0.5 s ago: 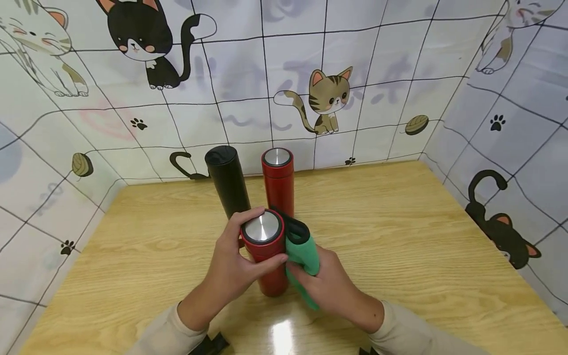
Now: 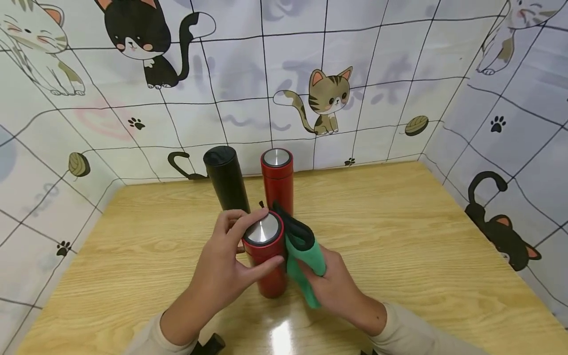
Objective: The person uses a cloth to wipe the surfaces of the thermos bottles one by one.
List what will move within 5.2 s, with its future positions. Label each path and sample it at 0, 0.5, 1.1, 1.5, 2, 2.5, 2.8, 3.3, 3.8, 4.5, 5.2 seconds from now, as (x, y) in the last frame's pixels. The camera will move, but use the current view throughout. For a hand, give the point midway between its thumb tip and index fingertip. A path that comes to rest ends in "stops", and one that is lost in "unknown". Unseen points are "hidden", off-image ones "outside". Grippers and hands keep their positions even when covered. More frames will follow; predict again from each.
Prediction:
red thermos with silver-topped lid: (268, 258) (267, 258) (266, 263) (263, 261) (265, 259) (265, 264) (265, 266) (266, 265) (269, 264) (268, 259) (233, 258)
left hand: (278, 235) (277, 236) (283, 239) (279, 240) (279, 245) (283, 248) (281, 245) (280, 247) (276, 244) (282, 233) (283, 240)
right hand: (295, 256) (293, 256) (289, 259) (295, 259) (296, 252) (294, 257) (294, 257) (297, 255) (296, 258) (299, 252) (306, 249)

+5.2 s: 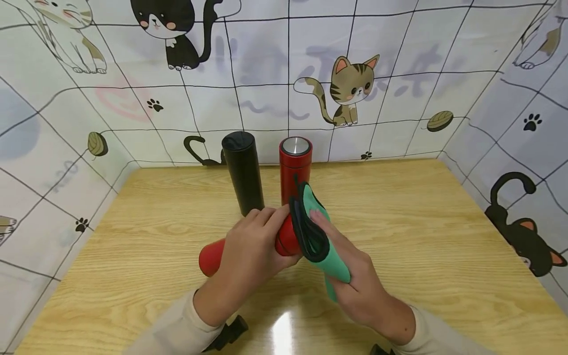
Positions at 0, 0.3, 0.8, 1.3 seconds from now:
red thermos with silver-topped lid: (250, 245) (252, 246) (261, 243) (262, 234)
green cloth with black trim: (321, 243) (321, 243) (316, 246) (308, 256)
left hand: (300, 229) (300, 228) (275, 212) (254, 203)
right hand: (326, 240) (323, 238) (322, 232) (313, 237)

